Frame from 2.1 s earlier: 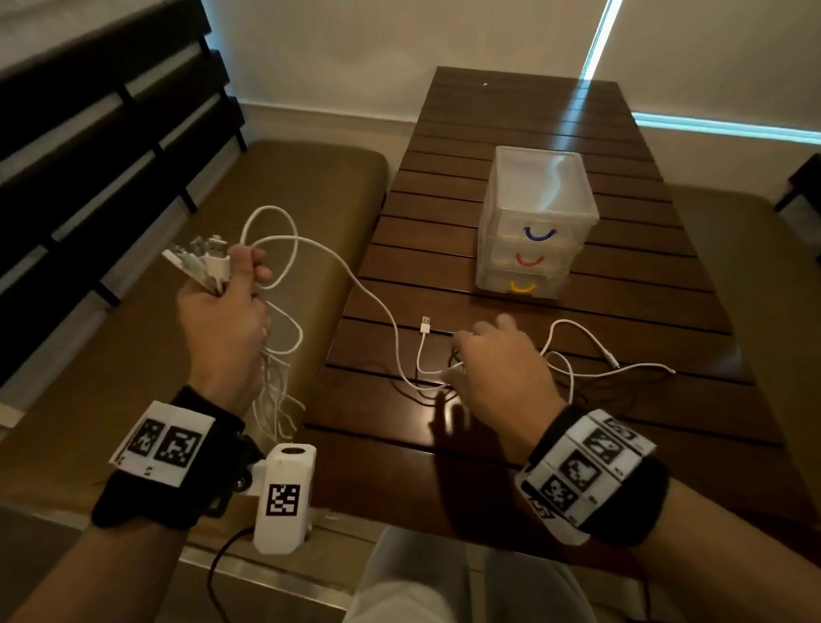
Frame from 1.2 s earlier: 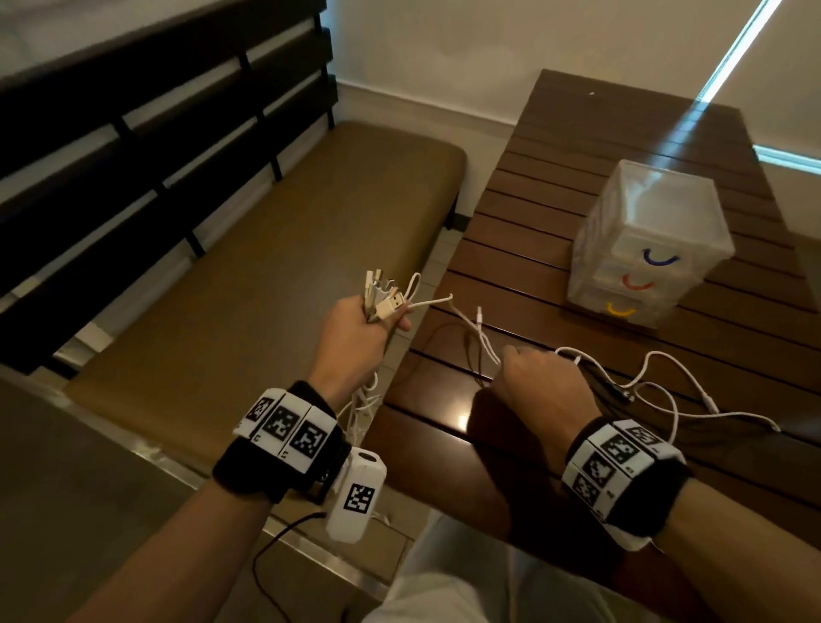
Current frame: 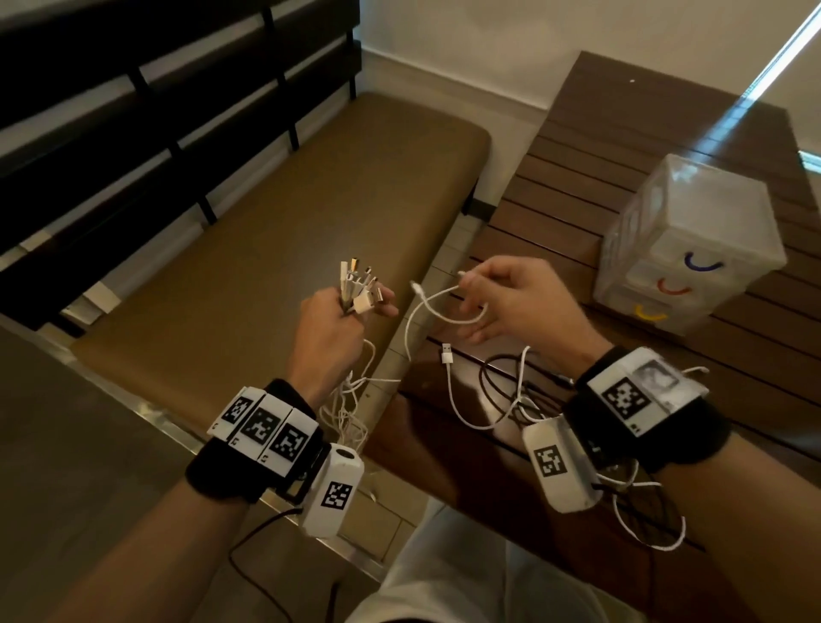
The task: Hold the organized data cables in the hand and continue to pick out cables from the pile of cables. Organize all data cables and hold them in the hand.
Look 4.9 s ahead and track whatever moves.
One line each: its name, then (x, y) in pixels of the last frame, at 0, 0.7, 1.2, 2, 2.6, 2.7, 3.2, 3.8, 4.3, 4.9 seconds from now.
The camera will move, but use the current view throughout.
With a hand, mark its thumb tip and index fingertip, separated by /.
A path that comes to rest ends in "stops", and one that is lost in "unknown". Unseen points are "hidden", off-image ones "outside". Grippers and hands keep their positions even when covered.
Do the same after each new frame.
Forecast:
bundle of white data cables: (358, 292) (309, 281) (336, 271) (244, 252) (202, 356) (198, 355) (217, 247) (254, 301) (383, 286) (558, 276)
left hand: (366, 298)/(395, 302) (342, 273)/(356, 310) (373, 280)/(407, 254) (354, 472)/(345, 493) (285, 469)/(287, 458) (301, 440)/(276, 465) (335, 469)/(329, 492) (323, 437)/(336, 405) (414, 383)/(422, 361) (482, 380)/(459, 388)
right hand: (464, 276)/(456, 285) (397, 345)/(392, 312) (332, 316)/(310, 313) (210, 311)/(252, 338) (154, 410)/(211, 435) (151, 401)/(208, 430) (159, 310)/(213, 340) (223, 342)/(275, 376) (344, 300)/(322, 321) (513, 252)/(526, 333)

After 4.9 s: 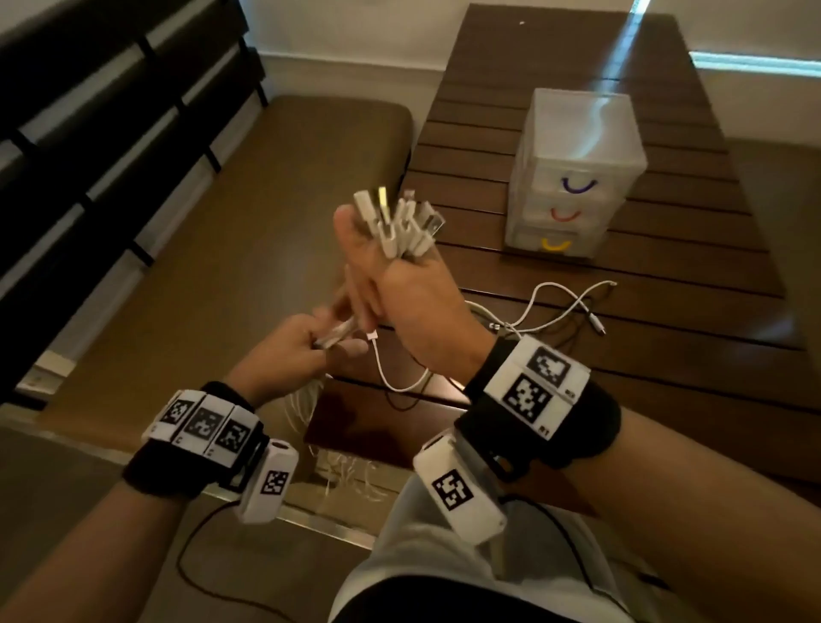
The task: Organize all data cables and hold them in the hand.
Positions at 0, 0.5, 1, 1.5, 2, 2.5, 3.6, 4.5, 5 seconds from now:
bundle of white data cables: (400, 231) (556, 167) (491, 218) (496, 213) (456, 204) (319, 248) (353, 268) (226, 188) (475, 295)
white USB cable: (398, 388) (398, 388) (398, 388) (398, 388) (398, 388) (374, 349) (443, 380) (415, 292) (445, 270)
left hand: (376, 344)/(361, 357) (342, 376)/(356, 355) (483, 335)/(491, 299) (494, 254)/(507, 245) (468, 244)/(458, 240) (348, 250)/(337, 296) (376, 261)/(405, 284) (270, 168)/(328, 173) (451, 302)/(452, 318)
right hand: (330, 219)/(354, 289) (492, 163)/(536, 244) (432, 208)/(403, 237) (432, 233)/(476, 152) (408, 173)/(399, 206) (368, 362)/(398, 358) (390, 317)/(381, 316) (462, 317)/(488, 340) (466, 328)/(458, 332)

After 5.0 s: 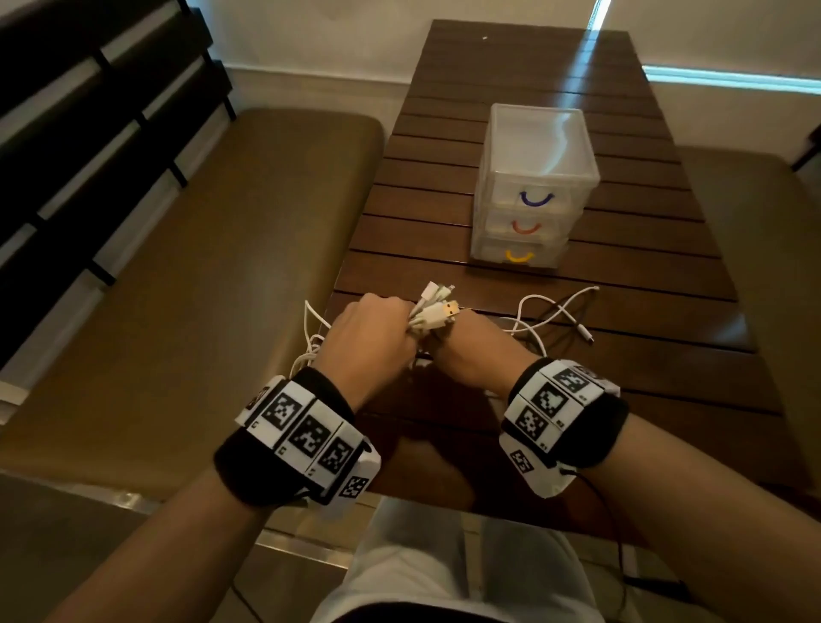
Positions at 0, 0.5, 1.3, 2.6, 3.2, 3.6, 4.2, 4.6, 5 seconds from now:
bundle of white data cables: (432, 312) (282, 200) (355, 259) (302, 252) (374, 284) (246, 224) (216, 216) (179, 202) (183, 214)
white USB cable: (392, 292) (423, 270) (418, 319) (333, 280) (321, 397) (312, 386) (327, 363) (341, 345) (343, 339)
short white data cable: (544, 298) (544, 298) (544, 298) (434, 282) (400, 266) (356, 268) (346, 264) (348, 260) (372, 225)
black data cable: (445, 379) (445, 379) (445, 379) (400, 313) (410, 354) (406, 336) (448, 322) (474, 329) (519, 325)
wavy white data cable: (545, 320) hidden hidden (467, 408) (477, 401) (461, 393) (404, 369) (374, 366) (374, 366)
left hand: (410, 320)/(410, 336) (320, 199)/(343, 217) (378, 273)/(397, 276) (307, 264)/(333, 251) (368, 289)/(372, 306) (272, 227)/(293, 241) (251, 214)/(269, 227) (218, 193)/(239, 208) (219, 205)/(240, 217)
right hand: (428, 345)/(421, 348) (449, 329)/(451, 355) (432, 364)/(449, 374) (435, 173)/(444, 204) (393, 289)/(397, 295) (443, 320)/(437, 327) (482, 316)/(472, 308) (516, 335)/(523, 339) (588, 332)/(593, 329)

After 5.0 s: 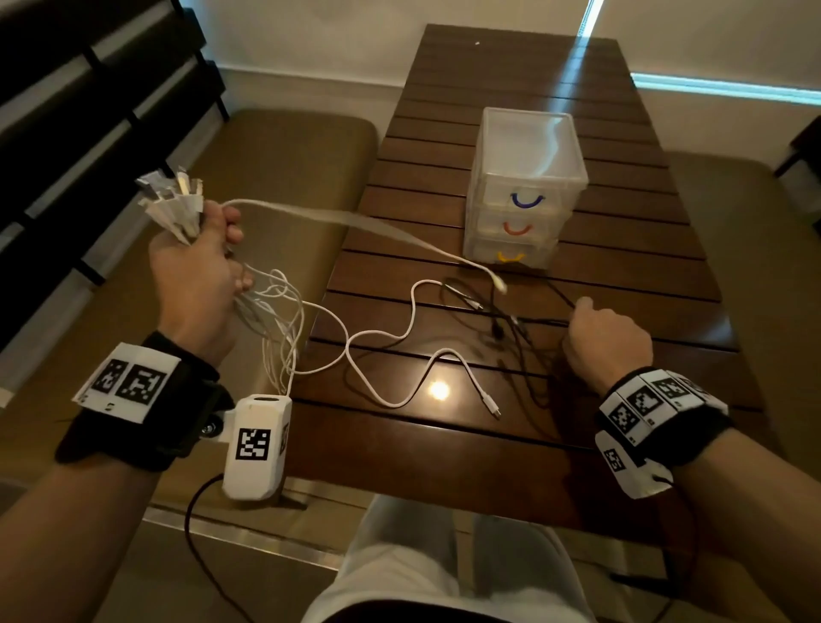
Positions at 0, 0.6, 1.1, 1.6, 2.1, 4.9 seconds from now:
bundle of white data cables: (177, 211) (117, 236) (138, 275) (232, 290) (289, 304) (107, 268)
short white data cable: (366, 224) (245, 275) hidden hidden hidden hidden
black data cable: (511, 324) (458, 342) (408, 353) (434, 360) (473, 348) (379, 351)
left hand: (213, 203)/(234, 215) (146, 229)/(168, 239) (167, 272)/(191, 282) (247, 291)/(257, 308) (302, 305)/(323, 321) (169, 268)/(193, 274)
right hand: (578, 331)/(582, 328) (489, 306)/(500, 272) (422, 353)/(419, 340) (489, 347)/(472, 350) (411, 411)/(455, 402) (472, 282)/(470, 296)

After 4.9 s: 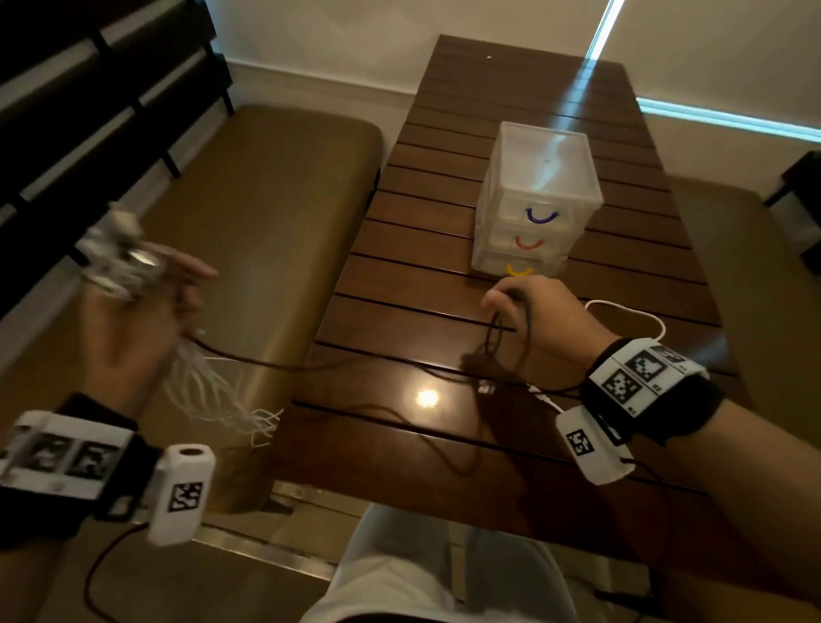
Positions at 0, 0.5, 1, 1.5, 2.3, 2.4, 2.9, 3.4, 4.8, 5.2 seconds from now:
bundle of white data cables: (122, 261) (430, 334) (251, 310) (107, 346) (128, 352) (138, 349) (119, 343) (137, 345) (471, 333) (460, 327)
black data cable: (391, 360) (469, 291) (302, 373) (202, 308) (242, 370) (248, 373) (257, 381) (260, 375) hidden hidden
wavy white data cable: (648, 319) (648, 319) (648, 319) (648, 319) (648, 319) (648, 319) (648, 319) (648, 319) (608, 307) (578, 331)
left hand: (185, 264)/(209, 272) (422, 345)/(437, 351) (270, 326)/(277, 338) (132, 352)/(152, 360) (149, 358)/(165, 362) (155, 360)/(170, 368) (145, 346)/(169, 344) (158, 350)/(184, 358) (464, 346)/(485, 362) (486, 337)/(487, 352)
right hand: (486, 294)/(483, 308) (420, 324)/(413, 336) (281, 338)/(257, 240) (306, 282)/(308, 279) (282, 301)/(265, 287) (261, 311)/(230, 295) (256, 278)/(253, 315) (254, 310)/(262, 270) (529, 398)/(536, 380) (479, 328)/(492, 350)

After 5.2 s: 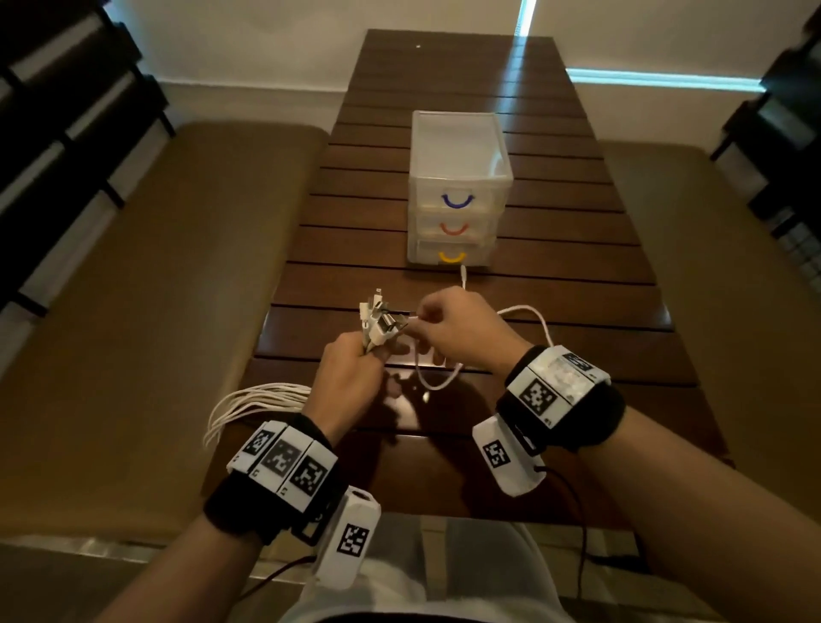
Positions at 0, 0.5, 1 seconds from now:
bundle of white data cables: (380, 322) (246, 324) (77, 327)
black data cable: hidden (271, 414) (195, 447)
wavy white data cable: (520, 308) (336, 411) (189, 368)
left hand: (405, 328)/(411, 343) (272, 319)/(292, 345) (85, 316)/(124, 325)
right hand: (401, 320)/(417, 340) (267, 300)/(261, 332) (111, 402)/(105, 402)

